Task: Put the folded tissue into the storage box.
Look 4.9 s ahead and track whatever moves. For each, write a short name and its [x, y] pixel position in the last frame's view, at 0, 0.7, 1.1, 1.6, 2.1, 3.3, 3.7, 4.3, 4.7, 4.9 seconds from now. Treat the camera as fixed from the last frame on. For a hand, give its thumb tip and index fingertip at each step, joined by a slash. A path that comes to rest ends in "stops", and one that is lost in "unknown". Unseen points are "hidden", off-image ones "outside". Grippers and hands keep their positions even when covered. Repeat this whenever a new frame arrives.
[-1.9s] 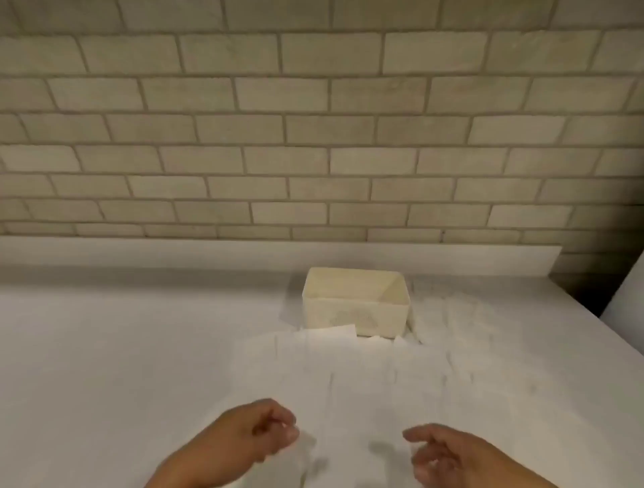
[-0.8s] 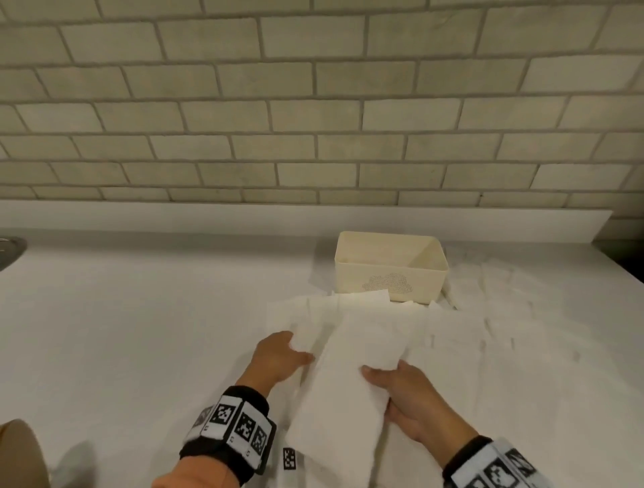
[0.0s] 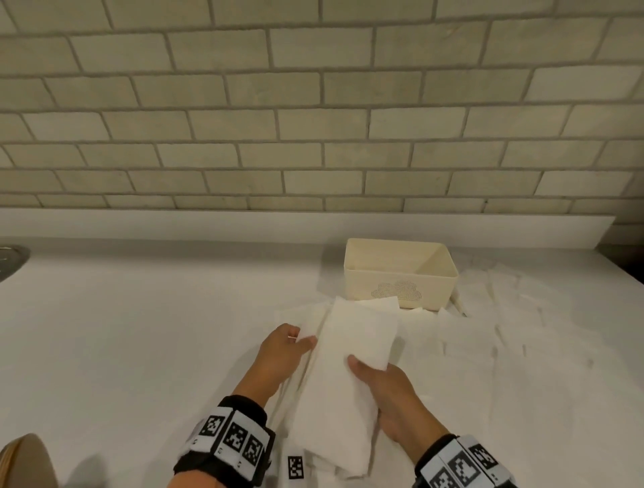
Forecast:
stack of white folded tissues: [342, 384] [372, 358] [395, 349] [417, 345] [419, 359] [416, 295] [419, 318] [417, 326] [416, 317] [414, 320]
left hand: [313, 333]/[306, 335] [337, 289]/[346, 293] [387, 305]/[385, 299] [382, 349]/[372, 327] [387, 344]/[367, 316] [426, 299]/[411, 275] [376, 321]/[372, 305] [383, 329]/[378, 310] [396, 328]/[379, 303] [385, 333]/[374, 310]
right hand: [345, 359]/[346, 357] [384, 318]/[383, 308] [377, 333]/[396, 292] [450, 349]/[453, 321] [445, 371]/[444, 349] [439, 325]/[456, 267] [459, 321]/[460, 309] [442, 337]/[442, 322] stops

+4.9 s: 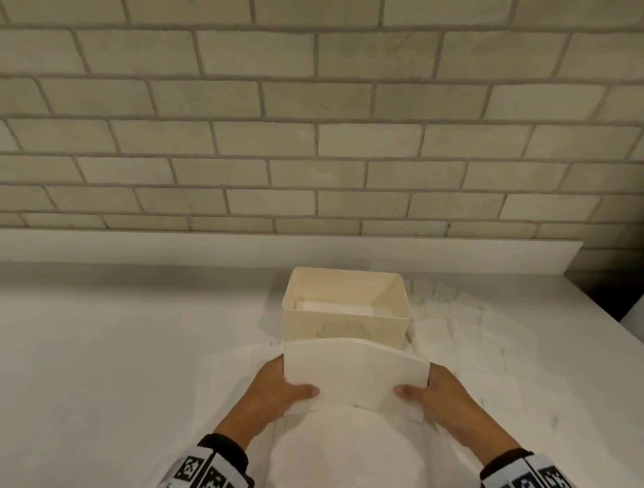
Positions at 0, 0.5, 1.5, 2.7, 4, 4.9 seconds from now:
stack of white folded tissues: [354, 374] [350, 286] [338, 310] stops
stack of white folded tissues: hidden [324, 376] [324, 376] [306, 396] [288, 399] [299, 360]
left hand: [321, 390]/[313, 359] [302, 282]/[306, 263] [307, 285]/[304, 280] [222, 437]/[201, 429] [255, 356]/[261, 383] [289, 338]/[292, 328]
right hand: [391, 390]/[393, 370] [396, 281]/[387, 271] [354, 275]/[362, 273] [317, 373]/[321, 384] [286, 388]/[293, 380] [286, 380]/[317, 309]

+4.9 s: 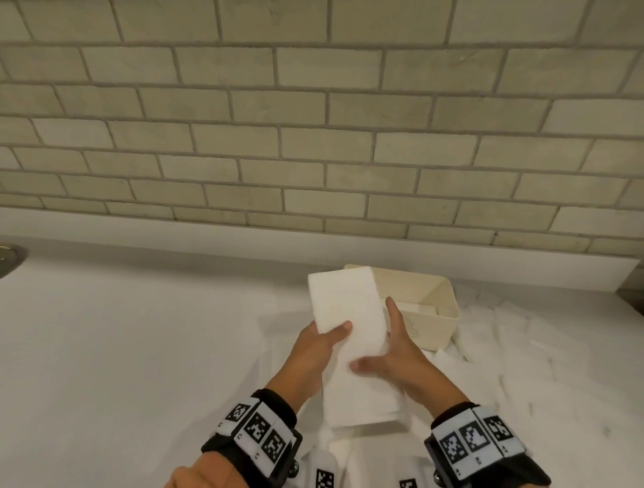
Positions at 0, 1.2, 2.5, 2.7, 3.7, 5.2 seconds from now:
stack of white folded tissues: [354, 347] [378, 372] [388, 365] [386, 353] [390, 357] [391, 303]
left hand: [351, 325]/[351, 317] [349, 376]/[337, 341] [358, 360]/[351, 336] [359, 354]/[352, 333] [357, 361]/[348, 344] [362, 281]/[356, 281]
right hand: [348, 362]/[374, 302] [406, 395]/[410, 368] [417, 383]/[419, 360] [408, 374]/[412, 352] [427, 373]/[431, 345] [429, 306]/[437, 298]

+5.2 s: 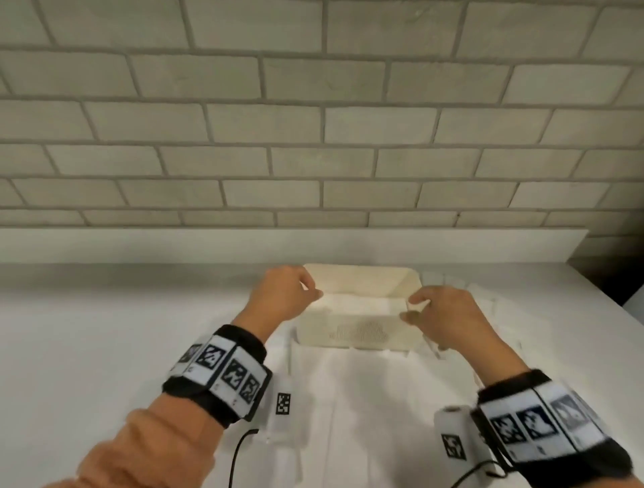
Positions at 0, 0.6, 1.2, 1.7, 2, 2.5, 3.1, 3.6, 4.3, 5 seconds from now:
stack of white folded tissues: hidden [253, 420] [244, 400] [349, 470] [373, 465] outside [367, 379] [385, 433] [393, 423] [386, 408]
left hand: [322, 288]/[314, 288] [254, 426]/[200, 403] [234, 403]/[236, 375] [342, 458]/[343, 441] [383, 470]/[367, 440] outside/[412, 459] [367, 382]/[352, 349] [348, 428]/[342, 396] [360, 402]/[335, 356] [352, 407]/[339, 375]
right hand: [399, 310]/[406, 298] [376, 461]/[382, 400] [359, 455]/[367, 406] [404, 429]/[415, 436] [412, 422]/[399, 411] [445, 365]/[429, 351] [383, 483]/[386, 418] [428, 450]/[429, 415] [434, 439]/[435, 383] [422, 423]/[425, 395]

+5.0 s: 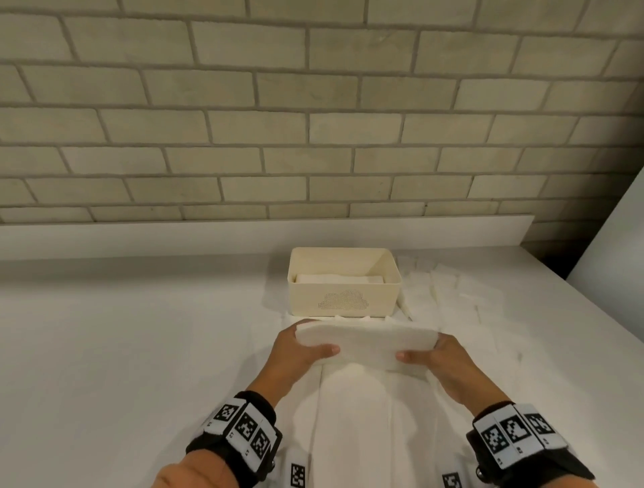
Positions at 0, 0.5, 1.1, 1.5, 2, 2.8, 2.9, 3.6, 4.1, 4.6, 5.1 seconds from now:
stack of white folded tissues: [365, 347] [356, 335] [363, 315] [363, 328] [351, 250] [343, 273] [343, 272] [335, 278] stops
stack of white folded tissues: hidden hidden hidden hidden hidden hidden hidden [341, 417] [341, 417] [332, 427] [337, 417]
left hand: [338, 349]/[327, 324] [331, 327]/[322, 288] [322, 321]/[319, 305] [333, 337]/[328, 317] [312, 257]/[291, 240] [306, 280]/[303, 283] [308, 277]/[305, 280] [310, 305]/[293, 312] [293, 389]/[280, 385] [298, 380]/[289, 367] [299, 371]/[292, 365]
right hand: [393, 358]/[396, 339] [386, 327]/[389, 315] [404, 326]/[407, 316] [392, 344]/[395, 325] [391, 252]/[405, 226] [374, 278]/[375, 279] [373, 278]/[372, 277] [370, 278]/[374, 279] [349, 394]/[381, 355] [336, 400]/[343, 377] [355, 382]/[354, 378]

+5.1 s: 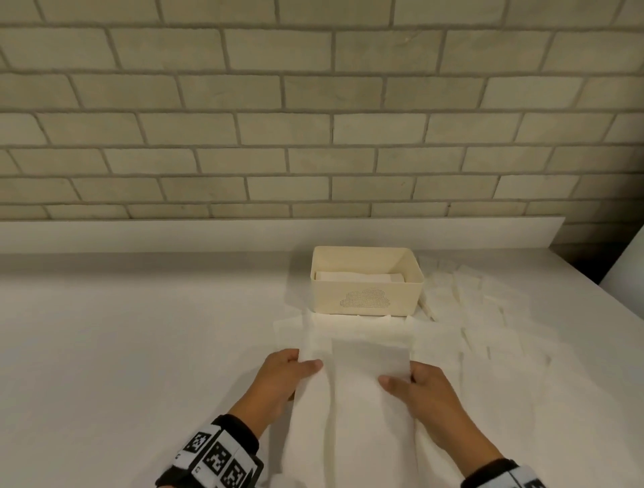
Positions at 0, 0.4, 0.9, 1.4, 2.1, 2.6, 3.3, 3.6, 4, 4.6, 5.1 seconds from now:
stack of white folded tissues: [357, 413] [379, 396] [395, 353] [404, 333] [370, 319] [380, 337] [378, 343] [376, 341] [375, 309] [375, 346] [379, 340]
left hand: [322, 364]/[314, 359] [355, 333]/[367, 338] [370, 306]/[374, 312] [392, 327]/[376, 311] [346, 300]/[336, 288] [359, 332]/[349, 314] [356, 337]/[348, 317] [344, 334]/[338, 315] [384, 305]/[376, 285] [350, 349]/[342, 326] [352, 344]/[344, 322]
right hand: [377, 377]/[376, 373] [398, 385]/[392, 371] [420, 327]/[416, 315] [420, 303]/[416, 295] [411, 346]/[417, 329] [413, 346]/[415, 325] [406, 355]/[409, 332] [411, 345]/[417, 331] [388, 313]/[412, 248] [400, 359]/[401, 335] [410, 349]/[411, 328]

